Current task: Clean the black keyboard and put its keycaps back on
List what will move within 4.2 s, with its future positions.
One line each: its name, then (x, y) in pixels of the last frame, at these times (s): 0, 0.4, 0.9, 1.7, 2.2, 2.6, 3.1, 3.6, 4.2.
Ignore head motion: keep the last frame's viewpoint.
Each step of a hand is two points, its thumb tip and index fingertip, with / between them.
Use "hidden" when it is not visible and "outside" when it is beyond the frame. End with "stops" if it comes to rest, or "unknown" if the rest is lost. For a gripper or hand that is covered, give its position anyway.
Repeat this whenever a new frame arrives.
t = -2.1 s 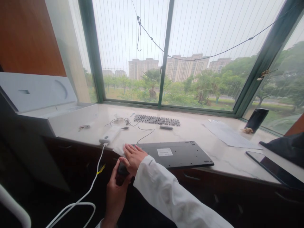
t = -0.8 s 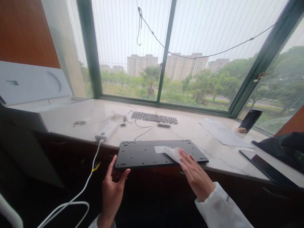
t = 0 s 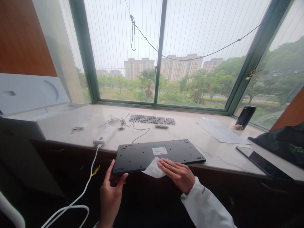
white cleaning wipe: (154, 168) (178, 164) (192, 156) (129, 156) (140, 147) (185, 142) (161, 160) (168, 162) (161, 161)
right hand: (169, 168)/(157, 164) (190, 167)/(178, 163) (196, 159)/(188, 152) (121, 168)/(117, 158) (142, 148)/(138, 145) (188, 142)/(185, 140) (166, 161)/(158, 156) (176, 166)/(165, 161) (160, 164)/(151, 159)

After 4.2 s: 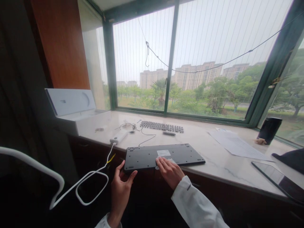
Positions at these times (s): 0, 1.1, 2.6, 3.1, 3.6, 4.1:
black keyboard: (163, 156) (177, 115) (168, 152) (169, 149) stops
white cleaning wipe: (164, 163) (192, 129) (175, 168) (180, 165) (204, 158) (202, 155)
left hand: (135, 170)/(124, 160) (154, 158)/(156, 156) (136, 142)/(136, 141) (140, 138)/(138, 141) (139, 137)/(137, 139) (138, 140)/(138, 137)
right hand: (163, 166)/(155, 160) (183, 126)/(186, 133) (175, 155)/(179, 158) (176, 160)/(176, 162) (195, 158)/(197, 155) (194, 158)/(197, 152)

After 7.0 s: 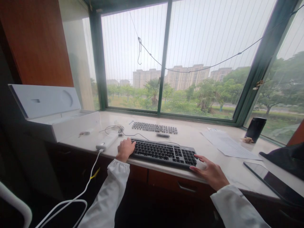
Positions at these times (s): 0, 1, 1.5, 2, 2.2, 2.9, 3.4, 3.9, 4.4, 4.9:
black keyboard: (161, 153) (156, 148) stops
white cleaning wipe: (200, 165) (207, 155) (205, 155) (200, 150) (190, 137) (189, 138) (188, 139) (187, 141) (186, 143) (182, 138)
left hand: (135, 142)/(130, 142) (134, 137)/(131, 137) (133, 137)/(131, 138) (145, 124)/(142, 126) (152, 122)/(149, 124) (155, 126)/(152, 129) (168, 131)/(167, 127) (179, 136)/(178, 133) stops
right hand: (192, 165)/(194, 155) (207, 149)/(206, 148) (203, 143)/(204, 143) (198, 144)/(197, 145) (191, 135)/(190, 134) unknown

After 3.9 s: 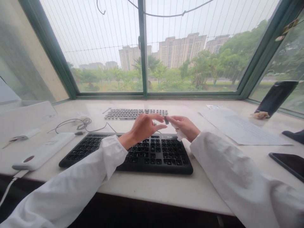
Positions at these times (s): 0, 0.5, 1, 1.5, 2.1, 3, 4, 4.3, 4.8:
white cleaning wipe: (180, 134) (178, 137) (171, 130) (171, 129) (175, 127) (173, 134) stops
black keycap: (166, 120) (163, 122) (164, 125) (165, 127) (164, 121) (161, 123) stops
left hand: (166, 126)/(165, 121) (164, 127)/(163, 120) (163, 128)/(163, 122) (166, 133)/(164, 127) (165, 130)/(164, 118) (160, 126)/(161, 118) stops
right hand: (167, 116)/(166, 123) (164, 118)/(164, 124) (164, 124)/(163, 124) (164, 124)/(164, 125) (167, 115)/(165, 117) (161, 121)/(160, 123) (164, 118)/(161, 119) (164, 117)/(159, 122) (162, 119)/(162, 125)

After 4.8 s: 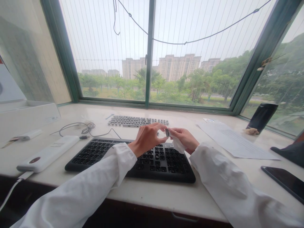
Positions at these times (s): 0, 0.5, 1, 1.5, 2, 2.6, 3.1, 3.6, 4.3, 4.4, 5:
white cleaning wipe: (177, 143) (177, 144) (177, 145) (177, 145) (174, 139) (175, 135) (177, 134) (186, 139) (200, 165) stops
black keycap: (167, 132) (166, 131) (165, 131) (165, 130) (164, 131) (168, 138) (167, 136) (171, 137) (172, 138) (172, 139) (177, 144)
left hand: (165, 136)/(166, 129) (165, 135)/(166, 127) (164, 134)/(163, 127) (164, 134)/(163, 128) (164, 134)/(165, 127) (167, 142)/(167, 136) (166, 140)/(167, 134) (172, 143)/(172, 135) (172, 143)/(173, 135) (173, 143)/(173, 135) (175, 147)/(173, 133)
right hand: (167, 128)/(167, 134) (168, 127)/(166, 134) (166, 131)/(164, 136) (167, 131)/(165, 134) (168, 130)/(166, 130) (168, 136)/(166, 135) (170, 130)/(169, 131) (180, 133)/(180, 132) (172, 136)/(170, 136) (171, 136)/(169, 137) (177, 144)/(175, 140)

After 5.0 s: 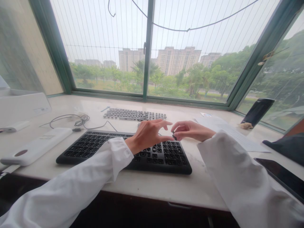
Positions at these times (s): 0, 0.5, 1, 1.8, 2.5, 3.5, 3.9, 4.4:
black keycap: (174, 137) (185, 156) (184, 160) stops
left hand: (173, 140)/(171, 126) (169, 135)/(169, 134) (166, 135)/(166, 136) (165, 136)/(166, 137) stops
right hand: (175, 136)/(173, 133) (184, 158)/(185, 153) (181, 158)/(184, 156) (181, 158)/(184, 157) (182, 159)/(184, 156) (183, 160)/(183, 155) (187, 168)/(185, 158) (187, 166)/(182, 157)

